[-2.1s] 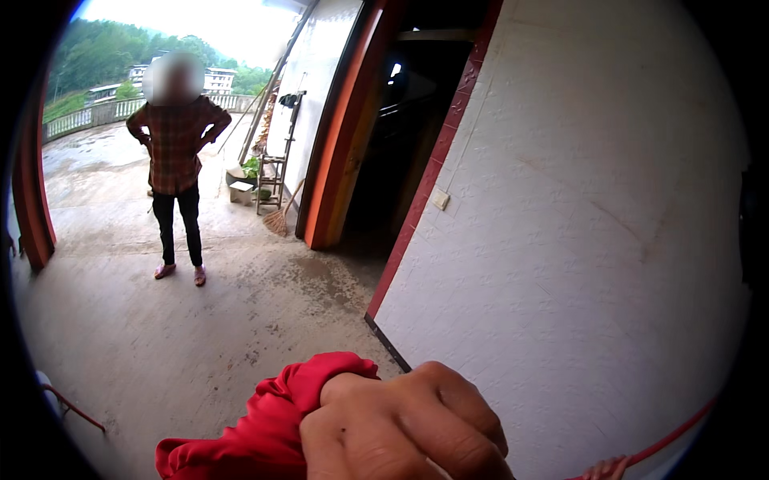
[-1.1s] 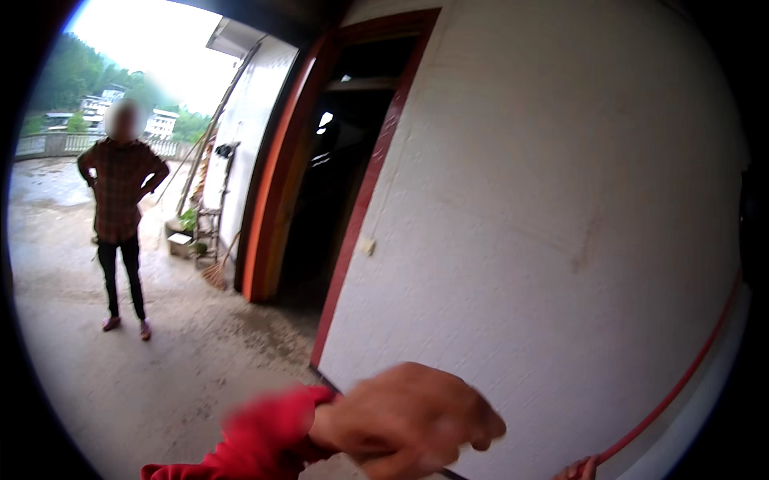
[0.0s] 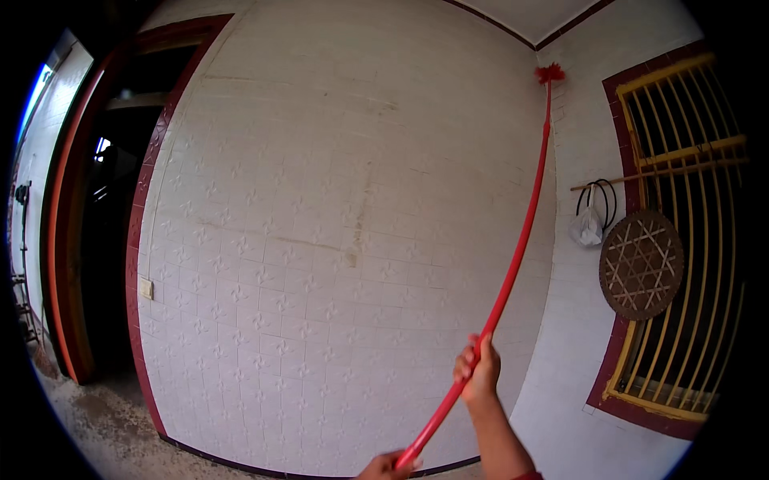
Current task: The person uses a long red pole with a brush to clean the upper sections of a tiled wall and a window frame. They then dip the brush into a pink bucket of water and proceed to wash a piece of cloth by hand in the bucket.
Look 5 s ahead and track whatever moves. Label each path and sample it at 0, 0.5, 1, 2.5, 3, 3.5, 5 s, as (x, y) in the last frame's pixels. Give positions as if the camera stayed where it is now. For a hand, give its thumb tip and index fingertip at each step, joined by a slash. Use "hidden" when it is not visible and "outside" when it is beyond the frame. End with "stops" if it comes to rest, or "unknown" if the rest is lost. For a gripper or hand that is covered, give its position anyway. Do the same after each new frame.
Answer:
long red pole with brush: (517, 264) (397, 176) (224, 138) (220, 161) (327, 198) (264, 180) (124, 165)
left hand: (418, 462)/(412, 468) (327, 277)/(322, 295) (188, 245)/(190, 262) (234, 352)/(239, 364) (258, 379)/(257, 386) (251, 372)/(252, 382) (132, 308)/(134, 319)
right hand: (491, 332)/(471, 338) (401, 184)/(392, 197) (231, 145)/(233, 159) (229, 180)/(241, 168) (321, 222)/(334, 216) (265, 205)/(278, 194) (132, 181)/(140, 174)

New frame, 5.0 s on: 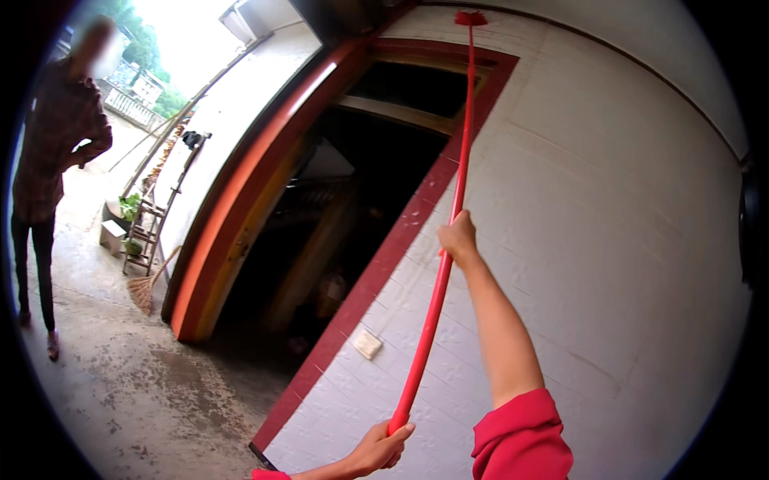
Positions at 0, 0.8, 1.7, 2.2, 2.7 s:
long red pole with brush: (459, 204) (391, 259) (156, 359) (63, 385) hidden
left hand: (411, 426)/(403, 437) (317, 370)/(309, 373) outside unknown
right hand: (444, 228)/(455, 221) (408, 211)/(417, 214) (152, 408)/(152, 395) unknown

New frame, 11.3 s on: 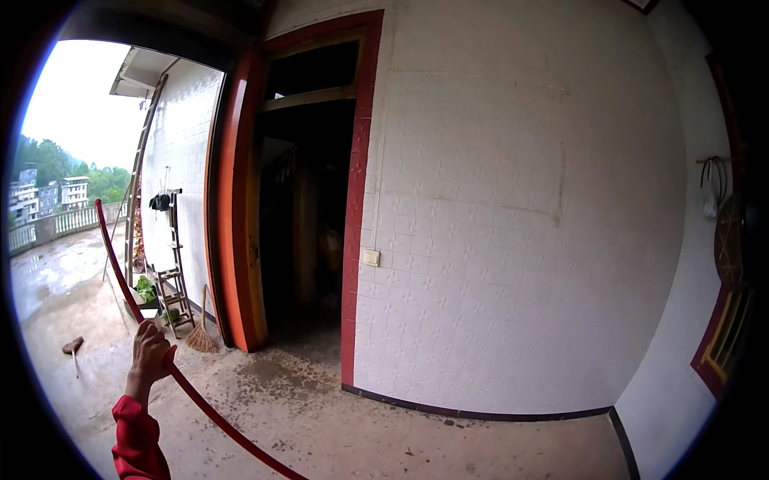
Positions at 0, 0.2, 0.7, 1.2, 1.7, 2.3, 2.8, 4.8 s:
long red pole with brush: (222, 424) (226, 429) (233, 479) outside (386, 398) (270, 330) (267, 280) (250, 219)
left hand: (174, 350)/(163, 354) (169, 350)/(159, 355) (166, 419)/(157, 415) outside outside outside (236, 473)/(233, 475) (211, 373)/(210, 376)
right hand: outside outside outside (485, 475)/outside (358, 362)/(364, 375) (264, 303)/(270, 314) (257, 276)/(265, 283) (246, 259)/(250, 258)

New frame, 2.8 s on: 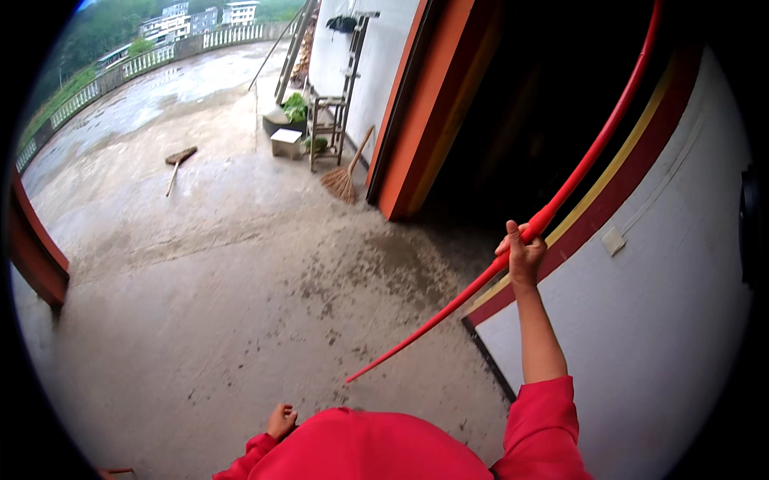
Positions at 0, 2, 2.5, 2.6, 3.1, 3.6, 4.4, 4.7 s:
long red pole with brush: (524, 238) (475, 81) (476, 81) (481, 106) (484, 108) (471, 111) (470, 102) (474, 99)
left hand: (296, 413)/(291, 408) (335, 265)/(332, 265) (342, 270)/(340, 271) (348, 276)/(346, 278) (321, 280)/(319, 280) (334, 274)/(332, 276) (337, 270)/(335, 273) (336, 261)/(335, 264)
right hand: (513, 221)/(515, 238) (450, 128)/(455, 128) (446, 127)/(454, 125) (457, 133)/(465, 133) (467, 130)/(479, 127) (458, 126)/(468, 125) (458, 118)/(461, 117) (462, 112)/(466, 116)

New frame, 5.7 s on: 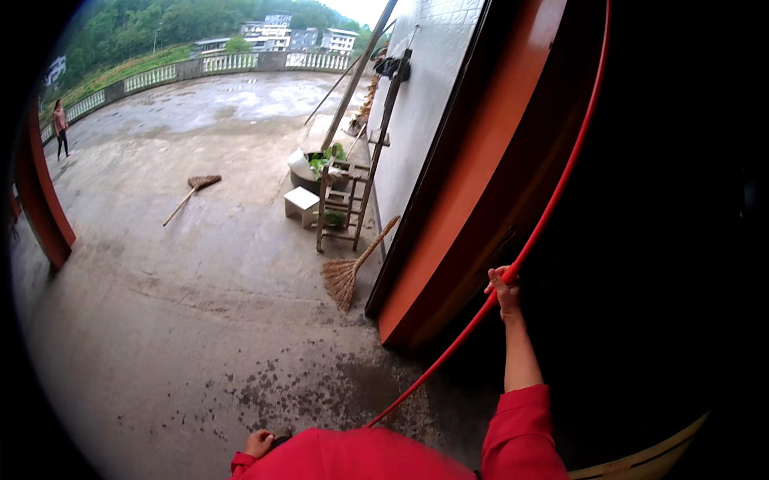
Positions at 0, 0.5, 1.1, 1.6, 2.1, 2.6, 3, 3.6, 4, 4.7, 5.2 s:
long red pole with brush: (529, 245) (502, 283) (502, 283) hidden hidden hidden hidden hidden hidden hidden hidden
left hand: (270, 437)/(271, 437) (256, 457)/(258, 457) (257, 477)/(255, 475) outside unknown
right hand: (491, 272)/(498, 275) (503, 299)/(519, 290) (377, 344)/(379, 338) outside/(187, 477) unknown

